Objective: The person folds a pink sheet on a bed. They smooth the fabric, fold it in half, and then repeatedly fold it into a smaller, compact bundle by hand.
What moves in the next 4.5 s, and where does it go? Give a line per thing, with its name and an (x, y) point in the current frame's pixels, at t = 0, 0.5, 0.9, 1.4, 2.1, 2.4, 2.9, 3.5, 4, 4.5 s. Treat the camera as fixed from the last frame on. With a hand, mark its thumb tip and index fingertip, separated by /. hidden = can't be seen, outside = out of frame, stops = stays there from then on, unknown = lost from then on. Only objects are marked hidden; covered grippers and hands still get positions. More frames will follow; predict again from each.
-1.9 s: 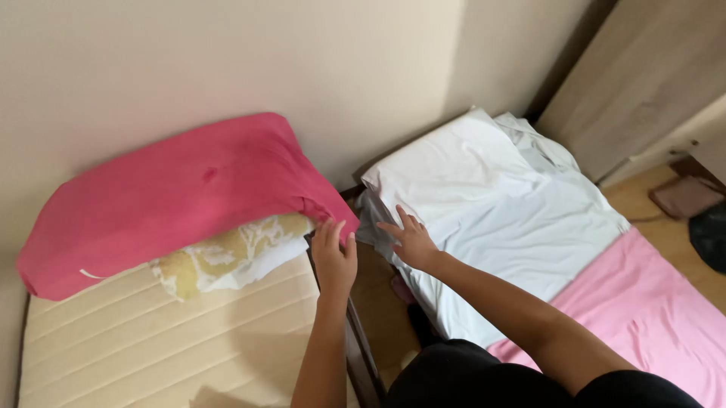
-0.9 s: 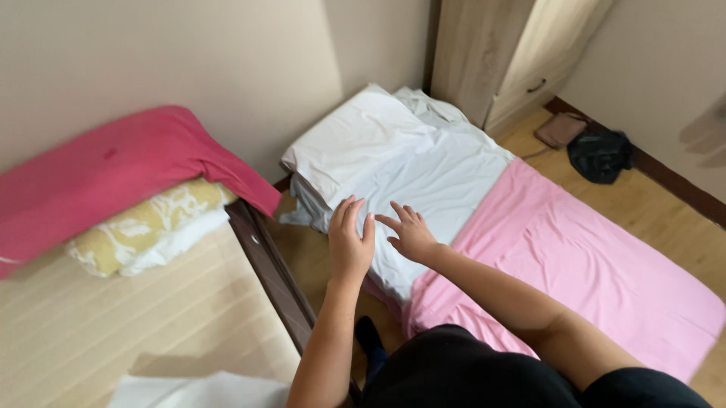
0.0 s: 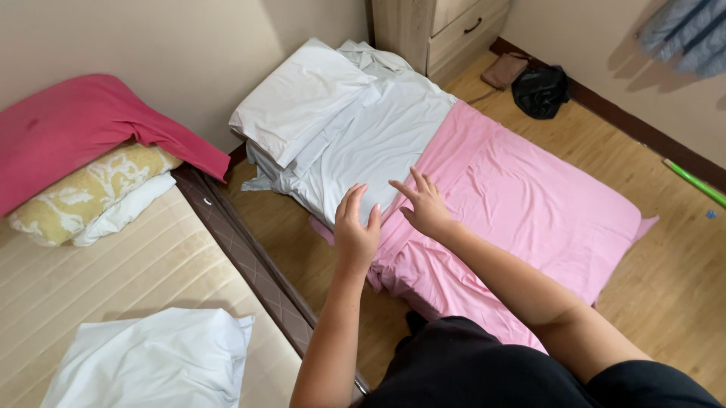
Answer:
left hand: (375, 206)/(366, 186) (409, 231)/(413, 224) (490, 238)/(491, 238) (587, 253)/(591, 256) (609, 227)/(619, 226) (655, 182)/(662, 179) (717, 154)/(719, 153) (724, 109)/(720, 106) (709, 92)/(705, 89) (675, 93)/(673, 90)
right hand: (403, 210)/(392, 182) (443, 230)/(439, 198) (504, 240)/(501, 206) (589, 256)/(587, 223) (586, 231)/(583, 199) (624, 199)/(618, 167) (670, 195)/(657, 169) (672, 151)/(654, 127) (660, 131)/(639, 111) (644, 126)/(622, 110)

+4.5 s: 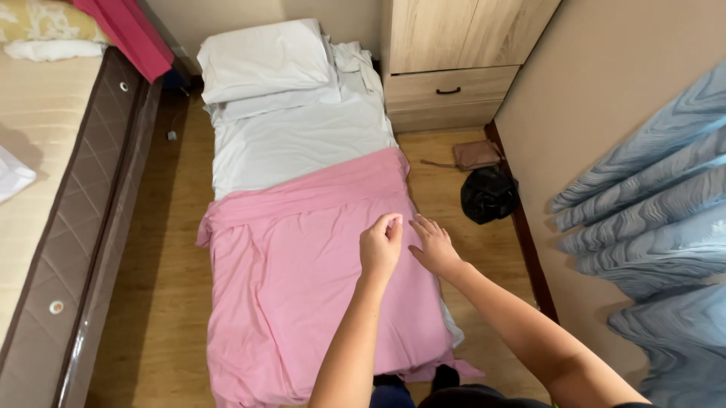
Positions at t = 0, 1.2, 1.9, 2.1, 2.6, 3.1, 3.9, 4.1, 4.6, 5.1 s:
light pink sheet: (318, 272) (318, 272) (318, 272) (318, 272) (318, 272) (312, 255) (270, 310) (304, 302) (317, 310) (262, 375)
left hand: (398, 221)/(399, 217) (374, 179)/(374, 177) (367, 186)/(368, 185) (366, 185)/(367, 183) (363, 191)/(364, 190) (361, 196)/(352, 185) (310, 198)/(308, 180) (271, 190)/(272, 172) (222, 207)/(224, 189) (240, 222)/(182, 179)
right hand: (410, 248)/(409, 222) (385, 197)/(383, 178) (373, 194)/(371, 176) (375, 196)/(371, 177) (383, 185)/(378, 182) (363, 183)/(361, 183) (356, 229)/(359, 219) (365, 225)/(369, 217) (399, 215)/(403, 205) (341, 189)/(335, 187)

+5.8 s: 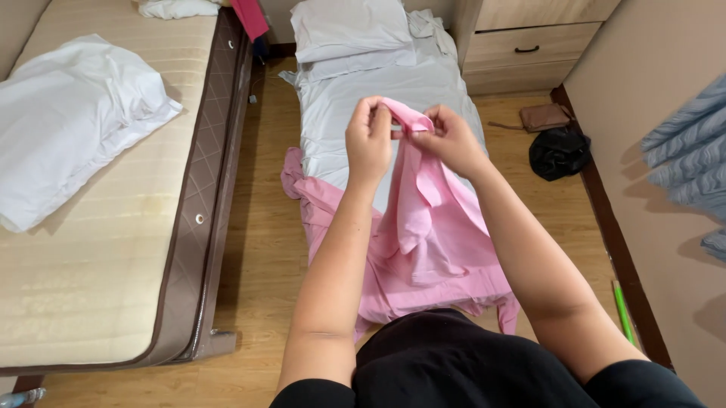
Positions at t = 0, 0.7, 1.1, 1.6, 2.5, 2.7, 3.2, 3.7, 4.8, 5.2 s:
light pink sheet: (420, 232) (376, 167) (321, 147) (258, 144) (239, 112) (232, 113) (212, 81) (188, 80) (234, 64) (243, 51)
left hand: (382, 106)/(391, 105) (355, 67)/(357, 32) (283, 44)/(281, 49) (238, 70)/(241, 39) (222, 38)/(214, 1) (262, 57)/(265, 61) outside (232, 19)/(241, 29) (271, 18)/(281, 20) (261, 15)/(264, 6)
right hand: (412, 137)/(422, 123) (378, 87)/(369, 85) (320, 87)/(324, 84) (293, 86)/(291, 91) (281, 50)/(292, 62) (252, 42)/(258, 45) (285, 83)/(303, 90) (224, 28)/(235, 31) (258, 14)/(262, 6) (272, 10)/(281, 18)

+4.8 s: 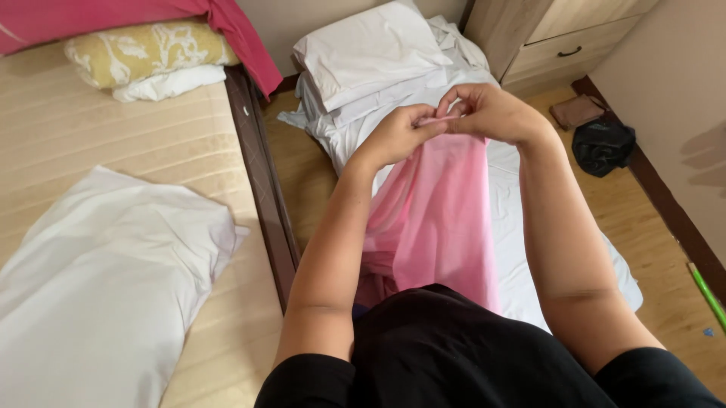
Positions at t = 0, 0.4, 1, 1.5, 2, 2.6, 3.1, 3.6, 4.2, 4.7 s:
light pink sheet: (437, 215) (432, 189) (414, 186) (449, 167) (397, 182) (403, 184) (436, 167) (405, 187) (443, 151) (415, 182)
left hand: (442, 125)/(442, 120) (399, 111)/(401, 99) (376, 98)/(376, 90) (386, 117)/(389, 132) (406, 92)/(397, 90) (402, 60)/(392, 76) (388, 129)/(380, 138) (421, 83)/(410, 89) (368, 85)/(378, 80) (429, 71)/(410, 82)
right hand: (440, 131)/(440, 116) (461, 123)/(465, 127) (451, 96)/(469, 93) (554, 3)/(563, 1) (424, 88)/(422, 89) (393, 100)/(388, 52) (477, 0)/(492, 25) (417, 62)/(432, 90) (534, 4)/(547, 35) (438, 26)/(463, 57)

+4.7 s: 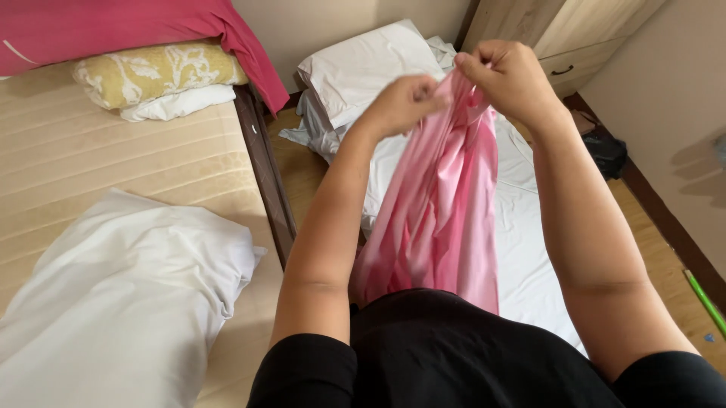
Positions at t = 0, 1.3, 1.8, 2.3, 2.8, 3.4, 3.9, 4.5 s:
light pink sheet: (437, 204) (466, 177) (439, 198) (430, 191) (423, 200) (409, 197) (437, 221) (433, 217)
left hand: (449, 97)/(431, 108) (393, 68)/(399, 73) (442, 81)/(444, 73) (369, 49)/(374, 54) (375, 108)/(390, 72) (385, 77)/(391, 72) (449, 137)/(456, 112) (431, 116)/(434, 119)
right hand: (459, 57)/(484, 85) (552, 61)/(564, 71) (463, 89)/(458, 86) (455, 134)/(454, 147) (461, 114)/(473, 126) (454, 141)/(466, 145) (448, 128)/(454, 136) (462, 140)/(456, 134)

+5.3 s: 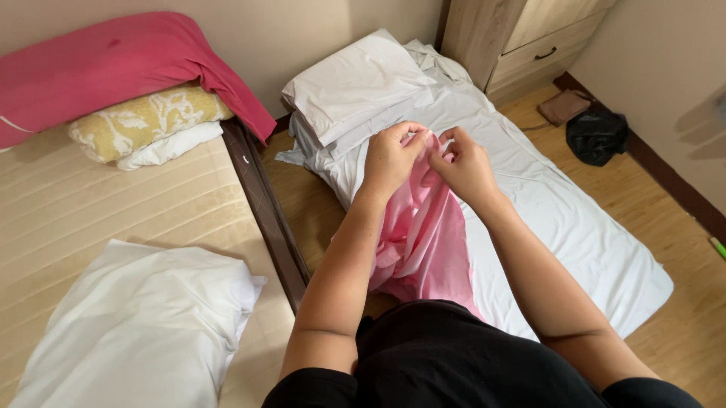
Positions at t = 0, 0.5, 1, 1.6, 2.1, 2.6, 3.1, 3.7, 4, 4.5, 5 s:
light pink sheet: (422, 232) (426, 233) (417, 227) (420, 226) (416, 229) (397, 232) (395, 235) (376, 229) (373, 229) (383, 231) (407, 227)
left hand: (427, 134)/(427, 133) (440, 166)/(435, 151) (394, 133)/(396, 145) (391, 121)/(393, 125) (388, 113)/(392, 117) (373, 111)/(375, 114) (396, 125)/(396, 126) (346, 142)/(348, 137) (339, 131)/(344, 119) (388, 150)/(380, 140) (412, 178)/(402, 181)
right hand: (431, 160)/(439, 147) (439, 149)/(431, 142) (431, 167)/(423, 150) (427, 161)/(423, 154) (414, 152)/(405, 149) (391, 154)/(386, 149) (385, 158)/(381, 152) (376, 129)/(372, 121) (365, 124)/(359, 119) (386, 124)/(379, 118) (424, 116)/(415, 111)

